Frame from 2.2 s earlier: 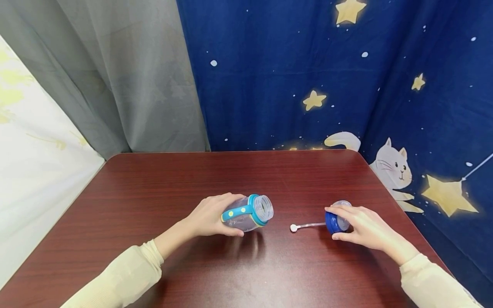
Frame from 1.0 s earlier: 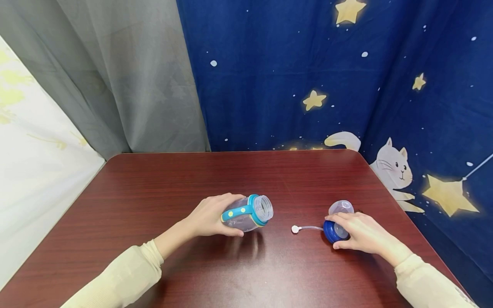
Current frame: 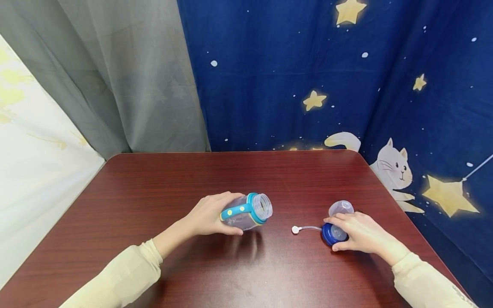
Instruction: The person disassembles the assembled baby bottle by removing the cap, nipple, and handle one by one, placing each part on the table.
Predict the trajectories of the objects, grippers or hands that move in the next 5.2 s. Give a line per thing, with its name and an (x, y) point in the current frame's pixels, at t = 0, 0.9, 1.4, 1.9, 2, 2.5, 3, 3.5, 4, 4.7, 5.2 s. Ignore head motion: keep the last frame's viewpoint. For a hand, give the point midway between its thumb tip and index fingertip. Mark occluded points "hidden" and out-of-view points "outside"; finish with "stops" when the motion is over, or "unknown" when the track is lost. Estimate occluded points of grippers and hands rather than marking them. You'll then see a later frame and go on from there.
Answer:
right hand: (324, 235) (308, 202) (286, 204) (274, 207) (272, 207) (267, 208) stops

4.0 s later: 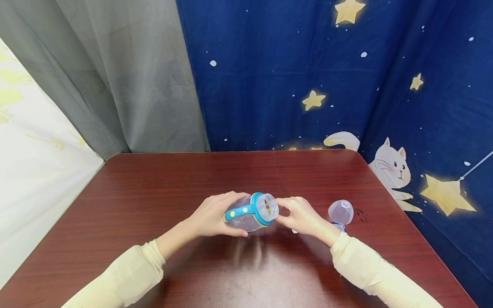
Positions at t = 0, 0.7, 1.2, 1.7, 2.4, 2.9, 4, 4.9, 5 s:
turquoise and yellow handle ring: (260, 209) (260, 209) (263, 207) (268, 204) (273, 201) (277, 198) (286, 187) (289, 169) (289, 167)
right hand: (266, 213) (266, 213) (269, 210) (275, 206) (280, 202) (283, 200) (294, 190) (298, 174) (298, 172)

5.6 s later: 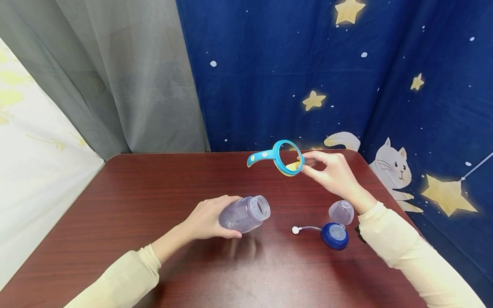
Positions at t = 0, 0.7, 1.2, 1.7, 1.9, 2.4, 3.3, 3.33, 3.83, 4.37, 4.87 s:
turquoise and yellow handle ring: (286, 158) (283, 149) (280, 150) (275, 150) (274, 150) (270, 152) (267, 157) (267, 158) (268, 161) (268, 164) (268, 167)
right hand: (296, 165) (293, 158) (289, 158) (285, 158) (284, 159) (279, 161) (276, 168) (276, 168) (276, 172) (276, 176) (275, 180)

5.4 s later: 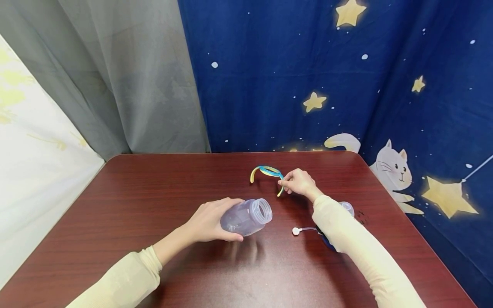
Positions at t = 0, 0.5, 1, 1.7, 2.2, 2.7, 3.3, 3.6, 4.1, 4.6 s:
right hand: (276, 184) (276, 187) (277, 190) (279, 187) (283, 178) (286, 172) (289, 170) (291, 171) (290, 175) (291, 179)

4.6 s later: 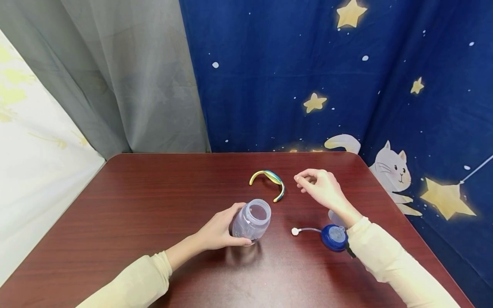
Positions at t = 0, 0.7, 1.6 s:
right hand: (290, 180) (289, 189) (288, 193)

